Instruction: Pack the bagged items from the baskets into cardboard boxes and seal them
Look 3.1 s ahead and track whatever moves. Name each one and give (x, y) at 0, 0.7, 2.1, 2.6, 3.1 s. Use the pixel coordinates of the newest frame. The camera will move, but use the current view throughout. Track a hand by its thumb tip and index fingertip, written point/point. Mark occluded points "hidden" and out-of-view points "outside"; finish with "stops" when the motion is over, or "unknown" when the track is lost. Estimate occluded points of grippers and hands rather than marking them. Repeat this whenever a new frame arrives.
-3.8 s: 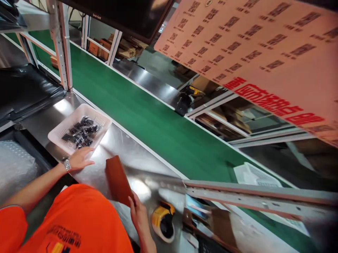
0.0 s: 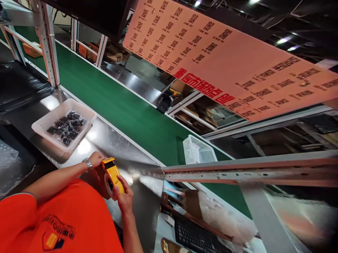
small brown cardboard box: (101, 180) (102, 175) (108, 181) (111, 170) (106, 164)
yellow tape dispenser with tape roll: (112, 179) (116, 186) (137, 184) stops
pale pink perforated plastic basket: (64, 126) (64, 126) (64, 126) (64, 126) (76, 141)
bunch of black parts in clear bags: (67, 127) (67, 127) (67, 127) (67, 127) (75, 141)
left hand: (109, 158)/(102, 165) (100, 157)/(97, 163) (102, 163)/(99, 165) (85, 150)/(85, 143) (81, 177)/(86, 169)
right hand: (114, 184)/(115, 177) (115, 191)/(116, 183) unknown

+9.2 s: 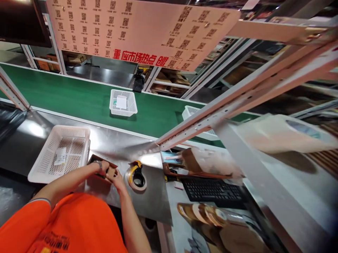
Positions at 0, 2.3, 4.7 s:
small brown cardboard box: (102, 171) (106, 174) (98, 176)
yellow tape dispenser with tape roll: (136, 177) (133, 175) (104, 174)
left hand: (106, 176)/(110, 172) (98, 162)/(100, 161) (94, 166)/(98, 159)
right hand: (106, 174)/(111, 169) (124, 175)/(134, 172) (102, 178)/(106, 173)

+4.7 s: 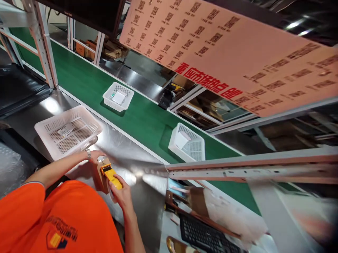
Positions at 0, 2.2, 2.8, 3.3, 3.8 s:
small brown cardboard box: (101, 176) (111, 176) (113, 177) (112, 174) (108, 169)
yellow tape dispenser with tape roll: (110, 178) (136, 197) stops
white shipping label: (67, 130) (67, 130) (83, 139) (99, 147) (108, 178)
left hand: (100, 165)/(105, 159) (70, 131)/(69, 131) unknown
right hand: (109, 182)/(112, 177) (105, 173)/(116, 167) (107, 172)/(119, 167) (103, 161)/(111, 161) (106, 178)/(100, 180)

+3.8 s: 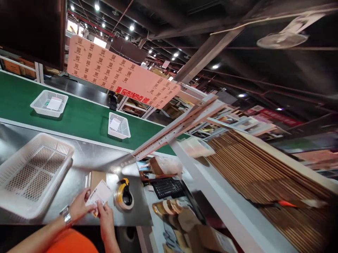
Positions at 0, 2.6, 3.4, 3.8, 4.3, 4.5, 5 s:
white shipping label: (99, 196) hidden outside outside (111, 234) (102, 206) (99, 188)

